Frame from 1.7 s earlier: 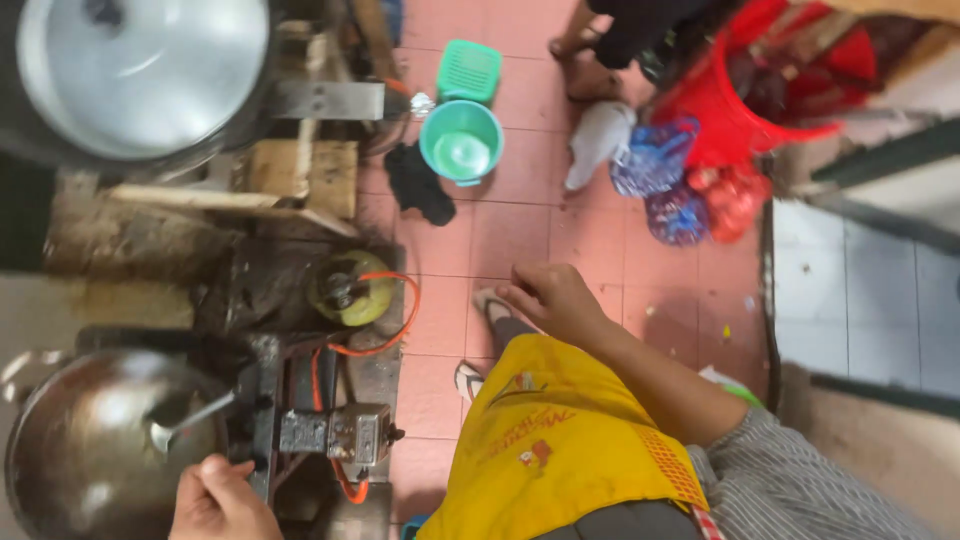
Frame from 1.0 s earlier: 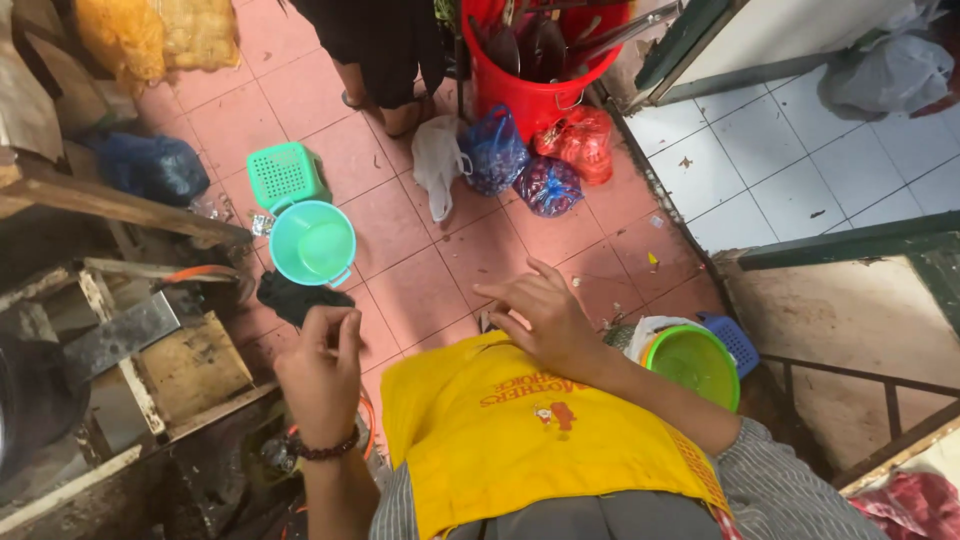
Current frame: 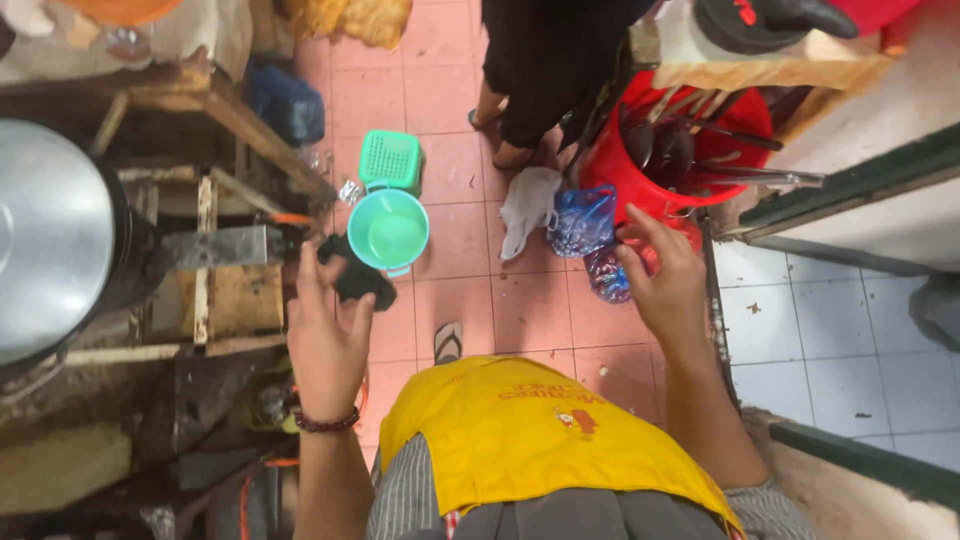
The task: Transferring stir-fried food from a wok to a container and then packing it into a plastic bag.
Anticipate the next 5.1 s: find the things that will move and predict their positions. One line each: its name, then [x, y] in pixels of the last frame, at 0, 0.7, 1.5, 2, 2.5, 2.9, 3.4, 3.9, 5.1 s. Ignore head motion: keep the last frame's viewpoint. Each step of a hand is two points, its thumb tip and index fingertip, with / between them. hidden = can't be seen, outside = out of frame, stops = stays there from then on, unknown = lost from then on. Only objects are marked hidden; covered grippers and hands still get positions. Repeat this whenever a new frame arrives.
white plastic bag: [528, 207] [528, 207] [528, 207] [508, 201] [476, 193] [414, 297] [438, 345] [564, 438] [804, 483]
left hand: [371, 297]/[311, 243] [260, 321]/[211, 305] [359, 286]/[343, 290] [412, 301]/[402, 302] [459, 174]/[433, 176] [460, 198]/[442, 216] [513, 322]/[481, 329] [759, 473]/[756, 501] outside
right hand: [619, 253]/[631, 211] [460, 235]/[457, 233] [484, 209]/[456, 208] unknown

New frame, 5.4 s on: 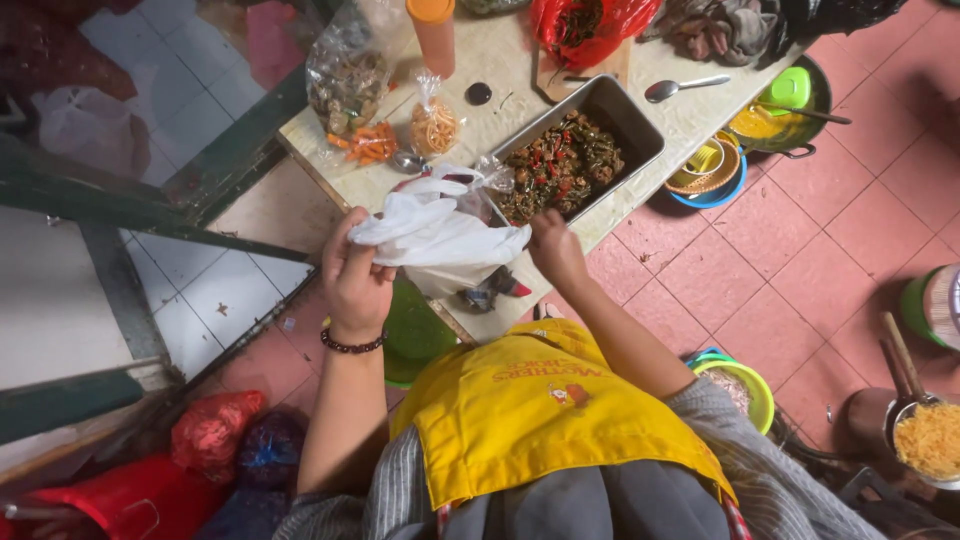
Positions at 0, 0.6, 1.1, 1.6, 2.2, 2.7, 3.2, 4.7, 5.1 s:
white plastic bag: [438, 237] [384, 284] [403, 299] [383, 285] [358, 304] [365, 301] [391, 271] [360, 235] [360, 229]
clear bag of yellow food: hidden hidden hidden [416, 277] [391, 292] [404, 274] [413, 263] [412, 213] [410, 216]
red-handled knife: [511, 282] [511, 282] hidden hidden hidden hidden hidden [520, 243] [562, 236]
left hand: [363, 242]/[368, 216] [333, 346]/[350, 345] [377, 355]/[363, 307] [372, 391]/[345, 347] [354, 385]/[326, 356] [333, 342]/[298, 334] [392, 310]/[379, 284] [419, 216]/[413, 212] [411, 217]/[410, 217]
right hand: [529, 237]/[528, 232] [430, 322]/[424, 299] [443, 278]/[430, 233] [502, 207]/[496, 148] [427, 294]/[423, 290] [391, 303]/[386, 299] [420, 252]/[418, 243] [542, 263]/[531, 235] [608, 270]/[614, 262]

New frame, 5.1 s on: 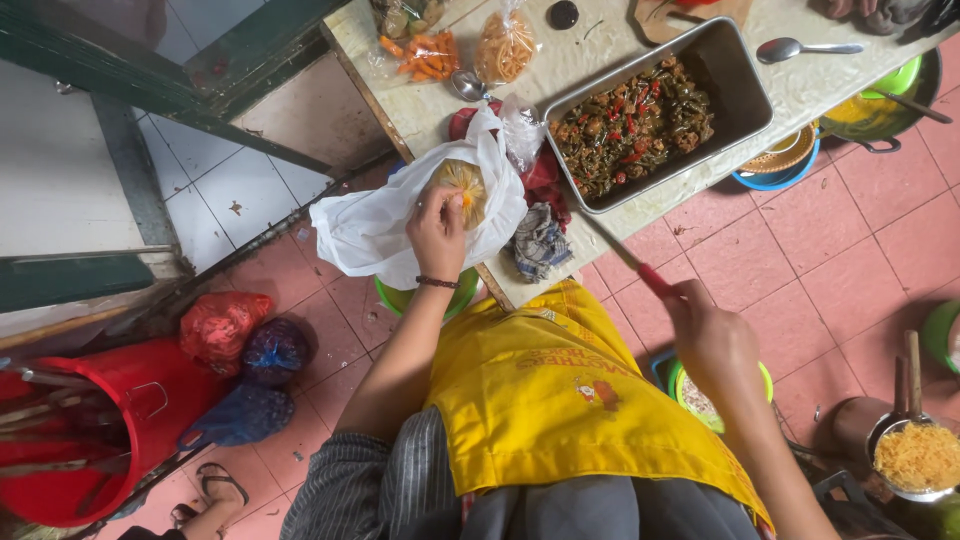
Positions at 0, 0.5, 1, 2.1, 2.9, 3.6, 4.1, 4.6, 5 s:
white plastic bag: [408, 214] [408, 214] [408, 214] [408, 214] [408, 214] [408, 214] [408, 214] [408, 214] [421, 234]
clear bag of yellow food: [458, 193] [466, 207] [460, 214] [467, 212] stops
red-handled knife: [622, 252] [516, 218] [516, 244] [491, 212] [497, 235] [480, 218] [551, 229] [555, 233] [558, 236]
left hand: [458, 195]/[457, 195] [467, 204]/[467, 207] [452, 201]/[455, 203] [462, 204]/[467, 210] [452, 206]/[458, 213] [455, 212]/[461, 216] [447, 216]/[454, 219] [451, 217]/[457, 222] [463, 208]/[460, 207]
right hand: [662, 297]/[670, 289] [556, 264]/[563, 255] [524, 267]/[532, 259] [510, 268]/[515, 268] [515, 280]/[520, 270] [503, 276]/[513, 270] [546, 274]/[558, 270] [547, 235]/[553, 224] [500, 242]/[501, 220]

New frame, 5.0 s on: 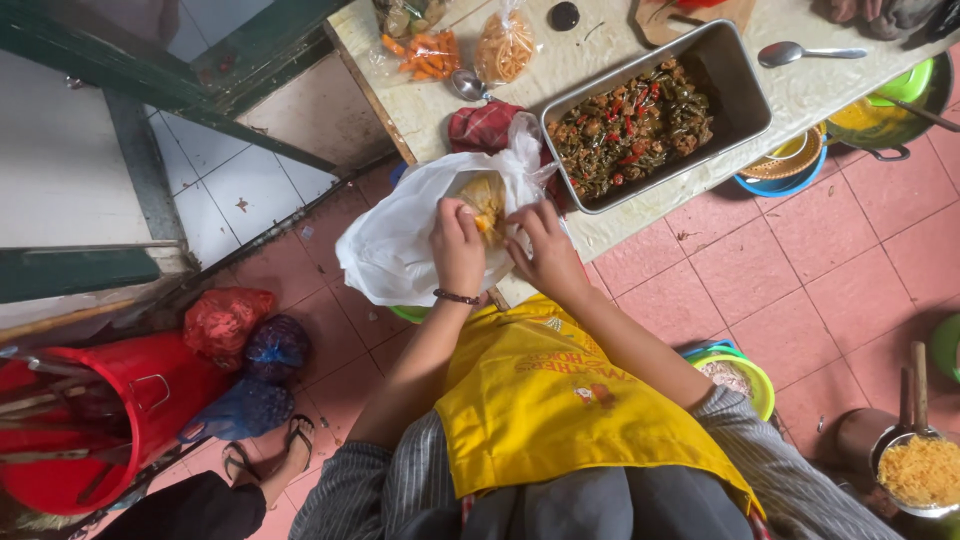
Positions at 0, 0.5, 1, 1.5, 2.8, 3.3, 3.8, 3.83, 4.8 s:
white plastic bag: [425, 233] [428, 228] [430, 235] [431, 229] [443, 256] [437, 264] [434, 264] [434, 266] [427, 259]
clear bag of yellow food: [478, 207] [478, 204] [471, 217] [425, 226] [494, 261] [490, 272] [504, 279] [504, 278] [488, 237]
red-handled knife: [565, 236] [569, 240] [552, 205] hidden hidden hidden hidden hidden hidden
left hand: [469, 207]/[466, 206] [482, 220]/[465, 211] [465, 231]/[462, 235] [399, 227]/[411, 229] [444, 254]/[454, 253] [456, 254]/[458, 250] [461, 248]/[473, 243] [458, 248]/[471, 243] [417, 219]/[421, 228]
right hand: [505, 241]/[506, 219] [579, 281]/[596, 270] [557, 228]/[562, 216] [558, 229]/[564, 217] [533, 222]/[537, 216] [519, 266]/[522, 239] [493, 258]/[512, 252] [498, 254]/[517, 249] [479, 294]/[469, 260]

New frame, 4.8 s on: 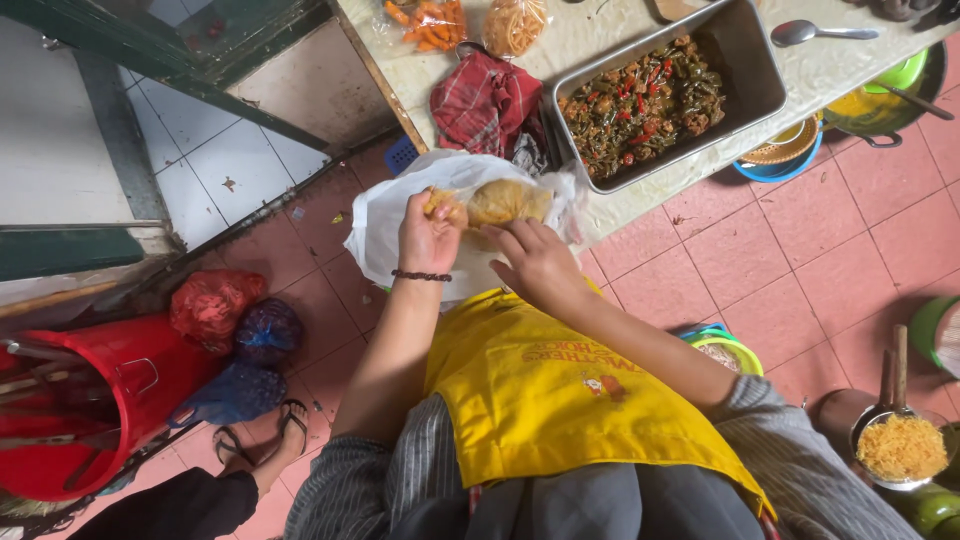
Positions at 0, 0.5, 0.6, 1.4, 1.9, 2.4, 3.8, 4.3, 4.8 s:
white plastic bag: [442, 228] [451, 227] [450, 229] [481, 231] [488, 222] [491, 222] [529, 141] [478, 185] [526, 282]
left hand: [427, 191]/[432, 200] [429, 161]/[423, 175] [425, 155]/[414, 166] [410, 179]/[412, 174] [474, 230]/[450, 202] [470, 205]/[455, 197] [478, 141]/[510, 146] [502, 127]/[526, 155] [535, 283]/[533, 265]
right hand: [495, 264]/[486, 229] [507, 240]/[500, 230] [517, 245]/[511, 233] [551, 238]/[551, 232] [566, 226]/[574, 213] [583, 237]/[592, 229] [535, 238]/[558, 164] unknown

